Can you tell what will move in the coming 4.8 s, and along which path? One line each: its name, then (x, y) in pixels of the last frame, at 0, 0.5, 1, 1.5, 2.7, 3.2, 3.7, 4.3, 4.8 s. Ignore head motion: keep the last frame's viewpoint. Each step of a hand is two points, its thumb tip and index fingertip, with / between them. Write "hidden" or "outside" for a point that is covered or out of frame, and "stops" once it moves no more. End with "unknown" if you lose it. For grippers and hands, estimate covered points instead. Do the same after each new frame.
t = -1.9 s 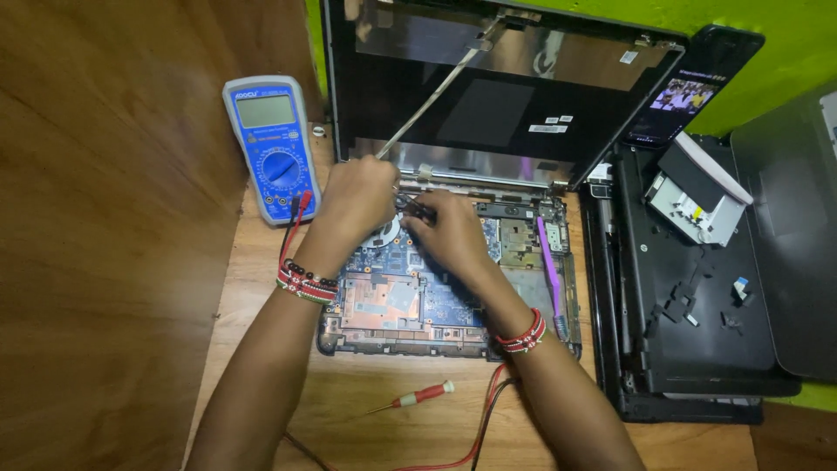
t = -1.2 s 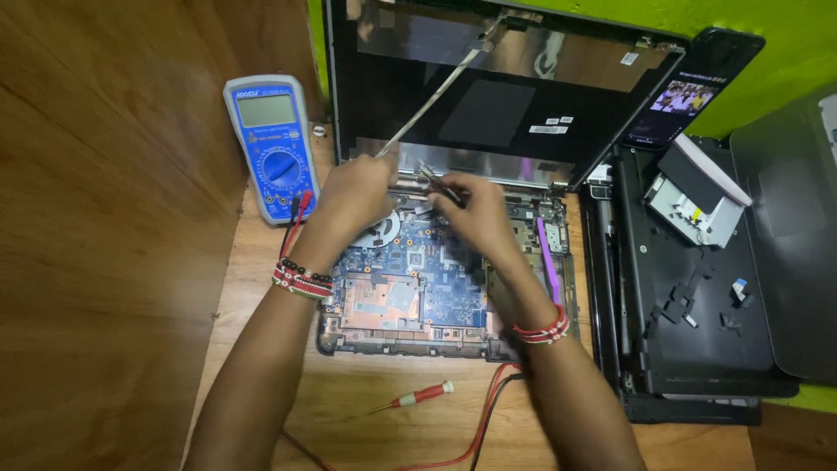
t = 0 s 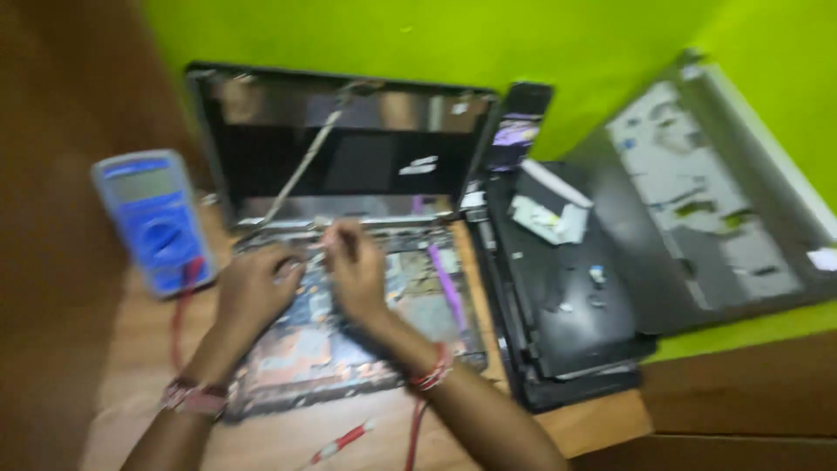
left hand: (303, 271)/(303, 259) (300, 268)/(306, 258) (296, 264)/(300, 260) (301, 268)/(298, 266) (298, 264)/(292, 264) (291, 256)/(284, 257) (289, 261)/(287, 257) (290, 262)/(293, 258) (294, 266)/(296, 263)
right hand: (326, 237)/(323, 235) (324, 253)/(329, 246) (324, 256)/(327, 246) (327, 254)/(327, 252) (325, 257)/(326, 254) (315, 265)/(317, 259) stops

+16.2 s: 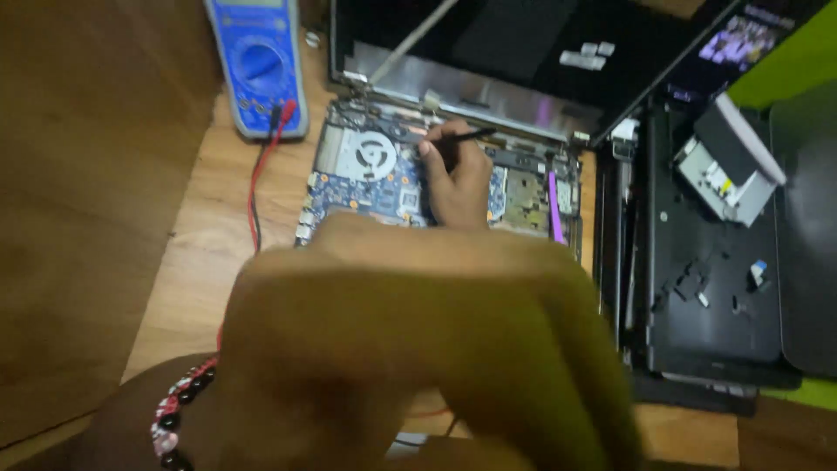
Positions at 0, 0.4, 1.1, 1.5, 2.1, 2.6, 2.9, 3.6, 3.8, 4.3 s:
black tweezers: (458, 137) (455, 140) (451, 129) (472, 131) (500, 148) (484, 138) (481, 138) (462, 144) (460, 143) (489, 140)
right hand: (426, 143)/(429, 145) (423, 143)/(426, 145) (420, 134)/(422, 139) (458, 152)/(482, 176) (481, 140)/(477, 137) (458, 144)/(457, 141) (450, 143)/(449, 140) (432, 149)/(429, 148) (431, 150)/(428, 149) (455, 142)/(454, 142)

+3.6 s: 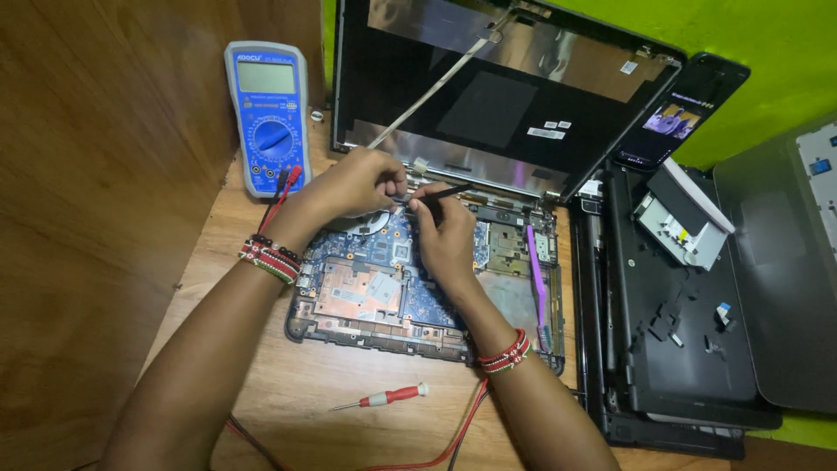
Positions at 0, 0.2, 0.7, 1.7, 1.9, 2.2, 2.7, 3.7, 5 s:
black tweezers: (439, 194) (438, 193) (463, 191) (470, 188) (473, 189) (476, 188) (476, 188) (483, 189) (492, 191)
left hand: (391, 206)/(399, 196) (392, 210)/(398, 196) (393, 209)/(398, 198) (406, 201)/(408, 203) (407, 199)/(409, 200) (411, 198)/(412, 199) (412, 201)/(415, 202) (412, 205)/(416, 204) (410, 209)/(408, 212)
right hand: (414, 199)/(411, 197) (413, 200)/(410, 199) (434, 192)/(433, 192) (442, 194)/(440, 193) (445, 194)/(445, 192) (447, 193)/(447, 191) (447, 192)/(447, 190) (453, 191)/(451, 189) (460, 191)/(461, 188)

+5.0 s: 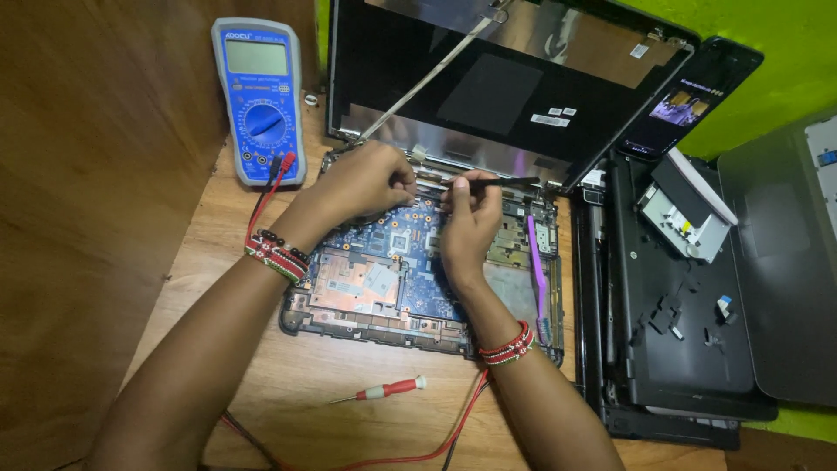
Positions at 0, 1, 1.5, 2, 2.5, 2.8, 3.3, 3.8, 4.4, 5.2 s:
black tweezers: (493, 182) (514, 179) (513, 182) (506, 181) (508, 191) (514, 210) (492, 210) stops
left hand: (409, 200)/(406, 203) (415, 202)/(421, 202) (428, 208)/(435, 200) (434, 209)/(443, 199) (431, 204)/(439, 201) (431, 205)/(439, 201) (430, 204)/(436, 197) (434, 209)/(429, 204) (421, 185)/(437, 186) (409, 190)/(425, 204)
right hand: (461, 182)/(461, 179) (483, 175)/(487, 172) (482, 178)/(483, 174) (475, 176)/(479, 173) (467, 190)/(470, 181) (483, 210)/(487, 202) (467, 212)/(470, 206) (465, 214)/(461, 209) stops

